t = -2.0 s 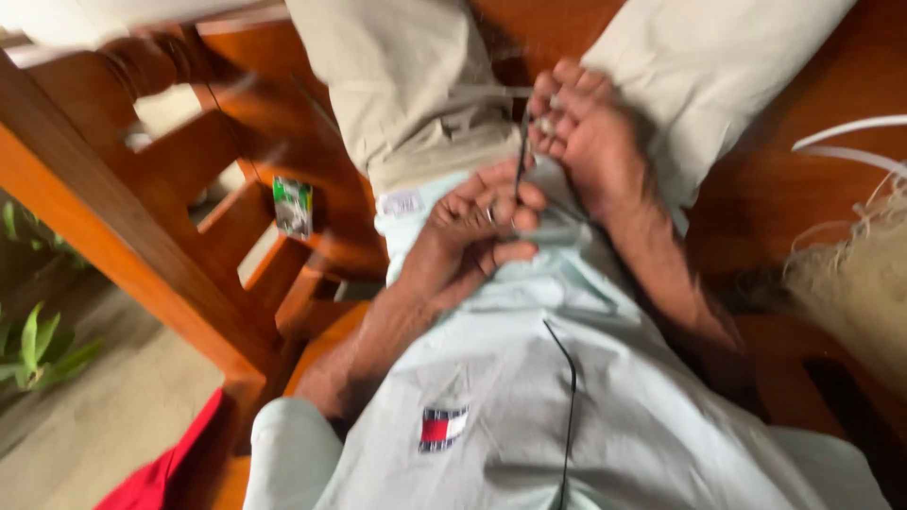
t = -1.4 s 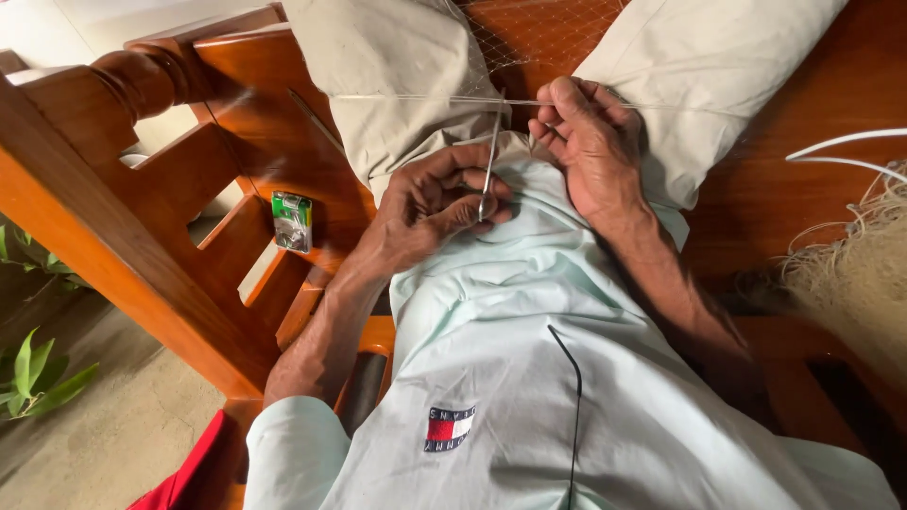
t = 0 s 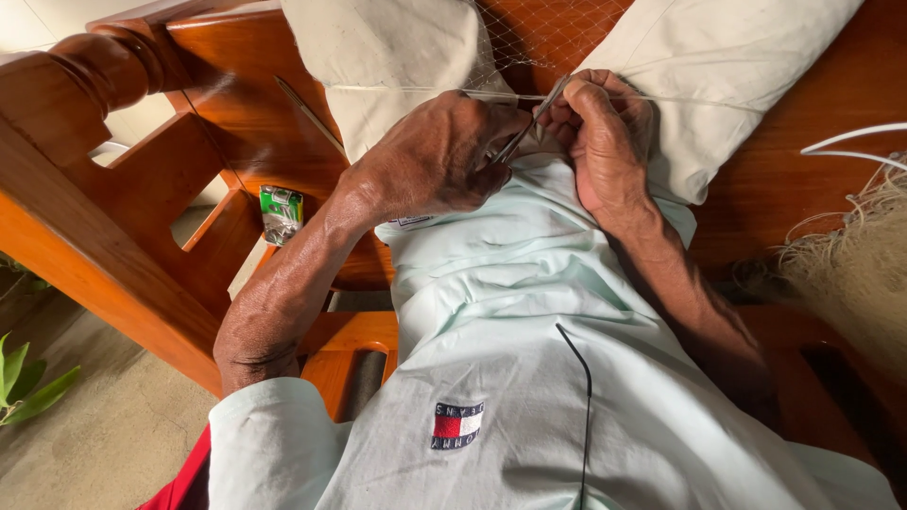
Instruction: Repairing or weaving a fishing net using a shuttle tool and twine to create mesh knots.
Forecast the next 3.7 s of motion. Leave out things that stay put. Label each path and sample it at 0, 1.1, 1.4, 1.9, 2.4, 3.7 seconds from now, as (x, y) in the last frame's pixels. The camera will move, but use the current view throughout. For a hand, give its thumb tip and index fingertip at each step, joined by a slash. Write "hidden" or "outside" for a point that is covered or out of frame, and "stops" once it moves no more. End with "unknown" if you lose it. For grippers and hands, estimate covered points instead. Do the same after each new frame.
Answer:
metal scissors: (527, 125) (414, 105) (431, 103) (492, 164) (470, 147) (443, 131)
left hand: (491, 173)/(522, 149) (436, 154)/(410, 99) (453, 149)/(423, 96) (486, 220)/(497, 159) (460, 203)/(473, 147) (452, 165)/(444, 108)
right hand: (567, 87)/(562, 95) (538, 88)/(537, 93) (541, 93)/(541, 96) (541, 105)/(541, 107) (548, 90)/(541, 93) (532, 92)/(534, 98)

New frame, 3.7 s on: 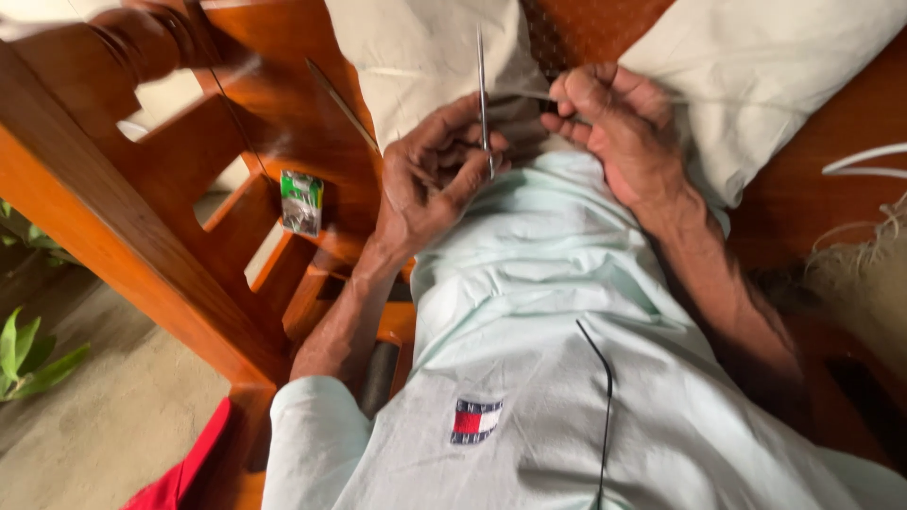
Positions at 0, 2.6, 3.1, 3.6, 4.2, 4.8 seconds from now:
metal scissors: (483, 111) hidden outside outside outside outside
fishing net with edge twine: (567, 40) outside outside outside outside outside
right hand: (576, 75)/(575, 83) (539, 46)/(542, 39) (552, 56)/(547, 53) (542, 25)/(541, 14) (545, 39)/(543, 36) (566, 38)/(560, 37)

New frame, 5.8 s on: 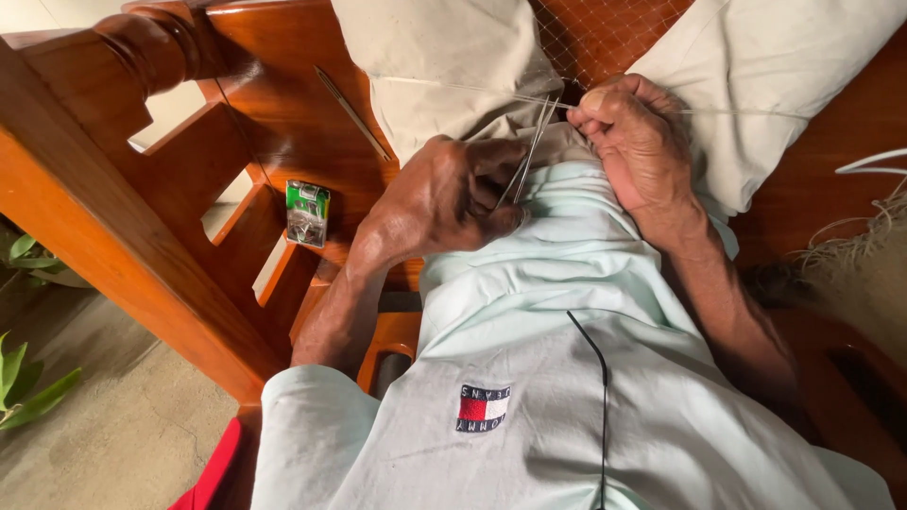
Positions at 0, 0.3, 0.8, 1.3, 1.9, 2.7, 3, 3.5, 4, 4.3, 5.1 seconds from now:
metal scissors: (530, 153) (548, 147) (548, 139) (496, 120) (444, 115) (533, 173) (541, 158) (549, 159) (539, 152) (540, 152) (547, 157)
left hand: (518, 215)/(547, 160) (533, 203)/(530, 183) (503, 171)/(542, 155) (497, 161)/(510, 112) (461, 154)/(456, 101) (519, 234)/(539, 179) (538, 215)/(547, 187) (542, 216)/(554, 162) (536, 199)/(548, 153) (531, 202)/(550, 177) (525, 212)/(560, 154)
right hand: (593, 105)/(597, 109) (592, 106)/(598, 107) (593, 108)/(596, 110) (615, 77)/(609, 60) (555, 89)/(557, 89) (576, 96)/(577, 109) (576, 97)/(576, 103) (578, 91)/(578, 104) stops

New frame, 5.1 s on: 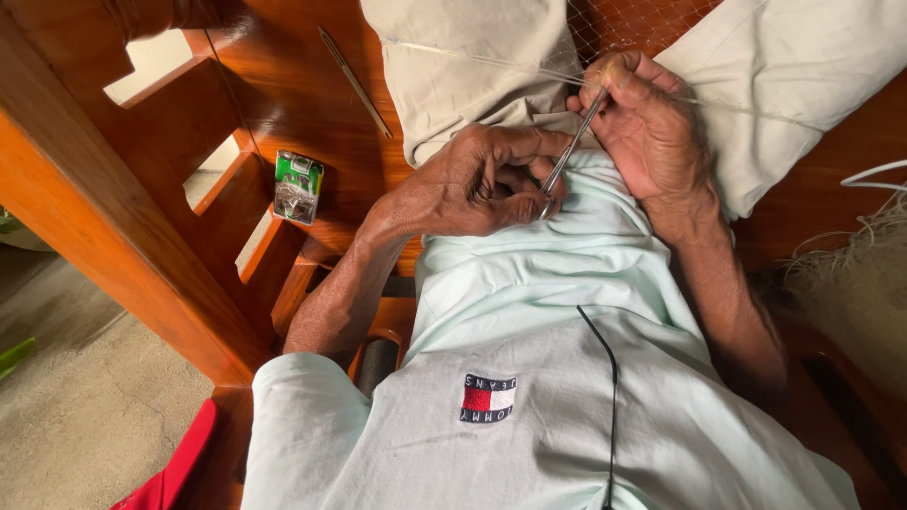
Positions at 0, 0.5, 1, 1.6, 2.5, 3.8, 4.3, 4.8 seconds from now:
metal scissors: (572, 149) (576, 141) (566, 140) (528, 122) (504, 73) (515, 81) (518, 87) (534, 166)
fishing net with edge twine: (609, 28) (611, 29) (607, 32) (611, 31) (608, 36) (610, 50) stops
left hand: (543, 205)/(585, 147) (557, 197)/(595, 143) (552, 184)/(592, 137) (520, 173)/(540, 111) (539, 110)/(498, 81) (539, 112)/(502, 92) (541, 124)/(507, 104) (527, 216)/(545, 176)
right hand: (612, 78)/(610, 94) (613, 79)/(616, 89) (611, 84)/(612, 90) (577, 71)/(574, 75) (594, 97)/(591, 104) (579, 109)/(577, 106) (599, 107)/(598, 115) (594, 103)/(595, 105)

